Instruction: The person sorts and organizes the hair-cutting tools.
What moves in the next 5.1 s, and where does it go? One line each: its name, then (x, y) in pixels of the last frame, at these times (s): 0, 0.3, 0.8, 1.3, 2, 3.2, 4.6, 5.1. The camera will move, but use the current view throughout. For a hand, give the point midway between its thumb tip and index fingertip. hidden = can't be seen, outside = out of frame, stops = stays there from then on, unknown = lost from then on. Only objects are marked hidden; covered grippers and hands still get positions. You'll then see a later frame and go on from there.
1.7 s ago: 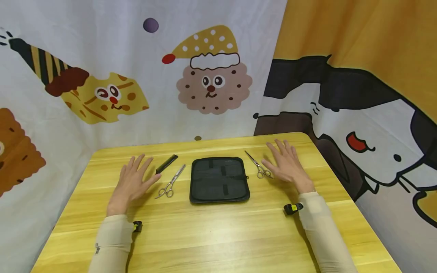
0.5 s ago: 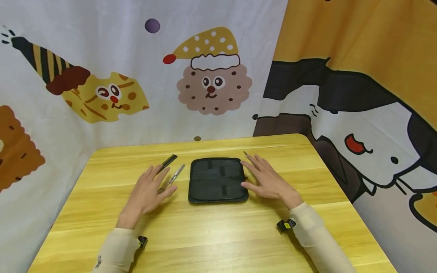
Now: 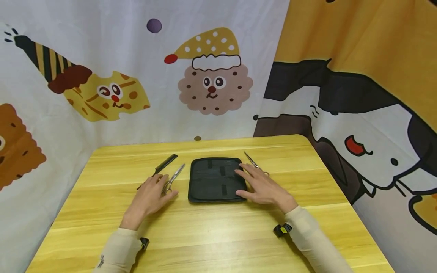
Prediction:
silver thinning scissors: (173, 179) (173, 179) (173, 179) (173, 179) (172, 182) (173, 182) (208, 171) (207, 170)
left hand: (173, 185) (172, 189) (173, 190) (171, 193) (169, 193) (168, 191) (200, 178) (199, 177)

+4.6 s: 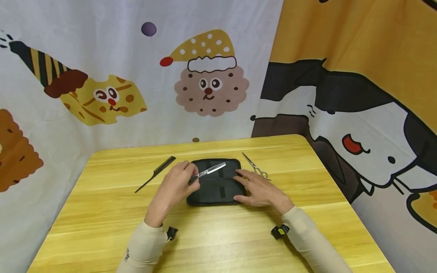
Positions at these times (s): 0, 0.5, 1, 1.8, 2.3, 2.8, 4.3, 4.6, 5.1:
silver thinning scissors: (206, 172) (205, 172) (205, 172) (205, 175) (206, 176) (206, 176) (210, 169) (211, 167) (214, 165)
left hand: (197, 179) (196, 178) (196, 177) (200, 177) (202, 179) (202, 179) (207, 169) (203, 166) (205, 166)
right hand: (235, 188) (236, 176) (229, 166) (209, 179) (212, 177) (215, 176) (222, 170) stops

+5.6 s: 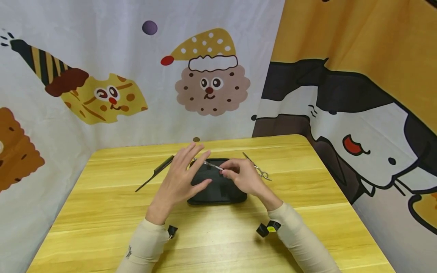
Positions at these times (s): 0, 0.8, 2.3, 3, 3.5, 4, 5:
silver thinning scissors: (214, 167) (213, 171) (213, 172) (211, 172) (204, 169) (195, 165) (185, 165)
left hand: (211, 168) (208, 167) (204, 169) (203, 171) (194, 168) (184, 165) (175, 166)
right hand: (222, 171) (221, 175) (220, 175) (217, 171) (220, 169) (227, 175) (233, 187)

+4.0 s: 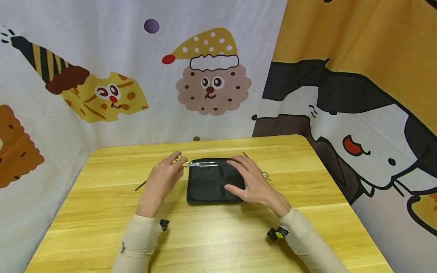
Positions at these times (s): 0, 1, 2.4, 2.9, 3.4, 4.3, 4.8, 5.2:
silver thinning scissors: (195, 164) (186, 165) (188, 167) (188, 167) (188, 166) (191, 168) (199, 165) (203, 164)
left hand: (184, 164) (176, 165) (177, 170) (178, 169) (180, 169) (186, 170) (191, 166) (195, 165)
right hand: (227, 174) (233, 186) unknown

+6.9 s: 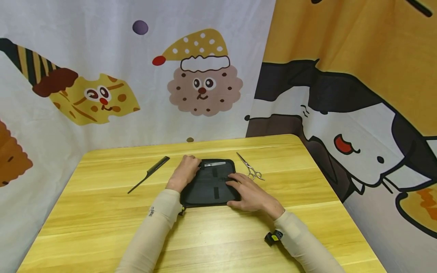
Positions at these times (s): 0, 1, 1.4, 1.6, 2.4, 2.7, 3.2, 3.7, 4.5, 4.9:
left hand: (200, 168) (203, 165) (201, 166) (198, 168) (189, 187) (189, 192) stops

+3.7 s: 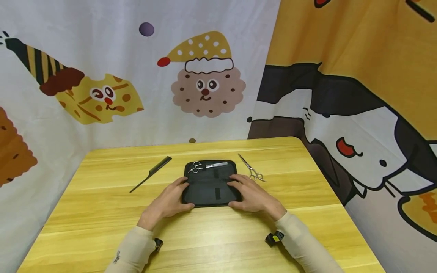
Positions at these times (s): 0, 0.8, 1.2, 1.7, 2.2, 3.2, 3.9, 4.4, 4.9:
right hand: (229, 194) (228, 194) (228, 187) (242, 175) (249, 168) (254, 173) (258, 176) (262, 179) (263, 176)

